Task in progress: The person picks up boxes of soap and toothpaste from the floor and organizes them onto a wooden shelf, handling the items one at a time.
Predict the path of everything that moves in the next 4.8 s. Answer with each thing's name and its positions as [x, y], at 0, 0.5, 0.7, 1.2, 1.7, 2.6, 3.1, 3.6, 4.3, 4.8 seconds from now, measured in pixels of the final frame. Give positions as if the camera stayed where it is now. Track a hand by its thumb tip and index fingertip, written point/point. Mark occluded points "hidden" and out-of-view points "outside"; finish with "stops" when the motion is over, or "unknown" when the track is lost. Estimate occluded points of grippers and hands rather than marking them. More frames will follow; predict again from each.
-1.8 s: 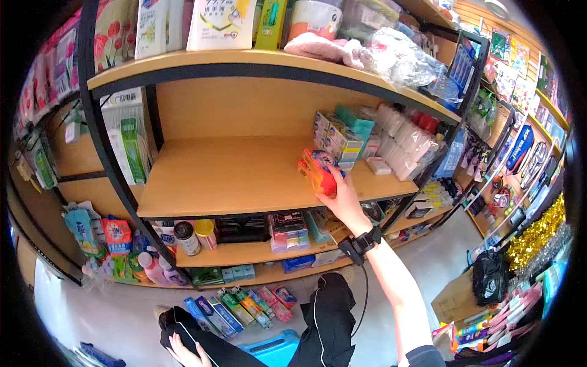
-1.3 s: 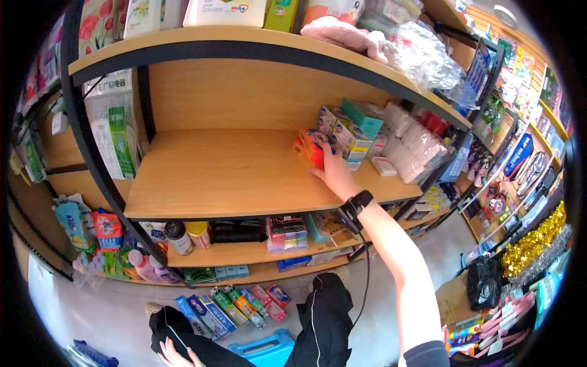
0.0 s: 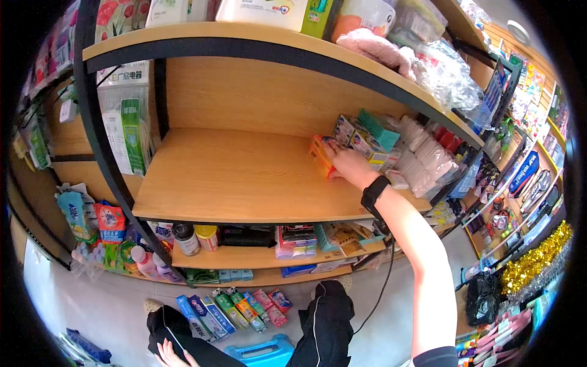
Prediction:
orange and blue soap pack: [324, 155] [321, 140] [322, 138] [323, 139] [327, 143] stops
orange and blue soap pack: [280, 300] [280, 300] [280, 300] [280, 300] [280, 300] [280, 300] [279, 296] [274, 298] [278, 297] [293, 295]
left hand: [185, 352]/[169, 342] [181, 348]/[167, 339] [181, 347]/[167, 337] [180, 348]/[167, 339] [190, 347]/[177, 337] [169, 347]/[170, 351] [180, 338]/[182, 340] [184, 328]/[184, 330] [190, 320]/[189, 322] [192, 335]/[191, 334]
right hand: [332, 174]/[328, 142] [324, 157]/[321, 126] [323, 157]/[321, 126] [323, 158]/[324, 127] [375, 231]/[358, 220] [282, 303]/[291, 294] [284, 300]/[287, 297] [281, 301]/[285, 297] [285, 300]/[288, 293] [293, 303]/[302, 296]

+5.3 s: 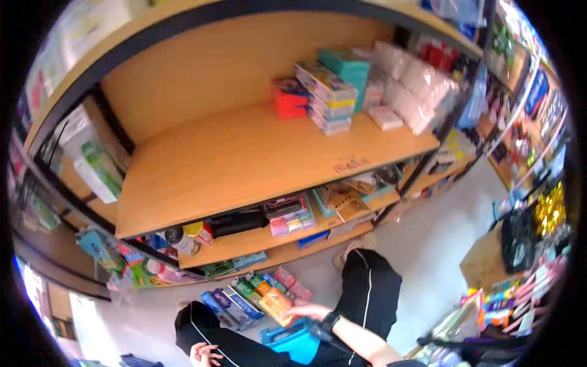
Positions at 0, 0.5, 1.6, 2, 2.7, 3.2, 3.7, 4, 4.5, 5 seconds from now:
orange and blue soap pack: [277, 306] [287, 152] [295, 136] [293, 123] [304, 128] stops
pink soap pack: [301, 291] [301, 291] [301, 291] [301, 291] [301, 291] [301, 291] [301, 291] [297, 288] [313, 286] [270, 307]
left hand: [204, 348]/[205, 344] [194, 359]/[195, 353] [190, 356]/[193, 351] [187, 356]/[191, 351] [189, 354]/[190, 347] [178, 344]/[185, 332] [173, 337]/[180, 326] [173, 332]/[181, 321] [171, 339]/[177, 328] [175, 353]/[178, 340]
right hand: [285, 316]/[279, 308] [290, 180]/[308, 120] [309, 158]/[289, 120] [301, 143]/[289, 111] [285, 174]/[290, 132] [304, 290]/[306, 277] [303, 296]/[308, 286] [302, 292]/[306, 286] [303, 296]/[311, 286] [278, 319]/[277, 304]

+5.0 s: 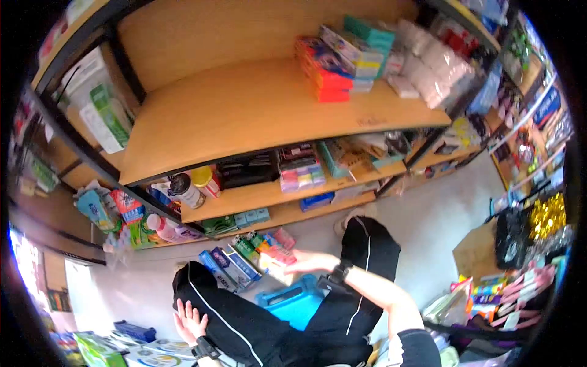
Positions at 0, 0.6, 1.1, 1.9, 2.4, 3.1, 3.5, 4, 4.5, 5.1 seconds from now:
pink soap pack: [276, 263] [284, 106] [275, 102] [205, 109] [207, 106] [220, 94] [277, 76] [292, 61] [298, 54] hidden
left hand: [172, 315]/[176, 300] [169, 320]/[172, 305] [169, 318]/[175, 302] [169, 319]/[175, 304] [171, 322]/[173, 307] [170, 323]/[173, 308] [170, 324]/[171, 310] [167, 324]/[172, 308] [168, 326]/[170, 311] [167, 321]/[170, 306]
right hand: [284, 276]/[283, 261] [276, 116]/[300, 83] [265, 128]/[288, 88] [200, 138]/[212, 99] [202, 136]/[194, 117] [216, 121]/[214, 100] [270, 95]/[269, 65] [277, 68]/[268, 45] [277, 61]/[274, 46] [285, 247]/[286, 243]

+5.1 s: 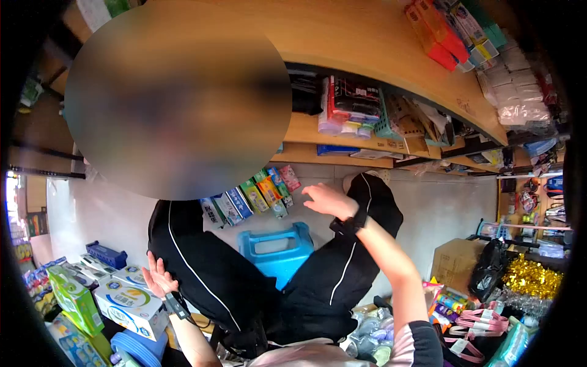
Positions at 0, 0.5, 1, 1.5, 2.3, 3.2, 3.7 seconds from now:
left hand: [142, 268]/[147, 250] [139, 276]/[144, 259] [139, 278]/[145, 261] [140, 280]/[145, 264] [141, 278]/[144, 262] [137, 290]/[141, 276] [140, 276]/[143, 259]
right hand: [304, 201]/[305, 195] [294, 183]/[294, 173] [285, 185]/[293, 167] [282, 185]/[290, 168] [284, 184]/[292, 169] [292, 194]/[299, 181] [292, 194]/[300, 177]

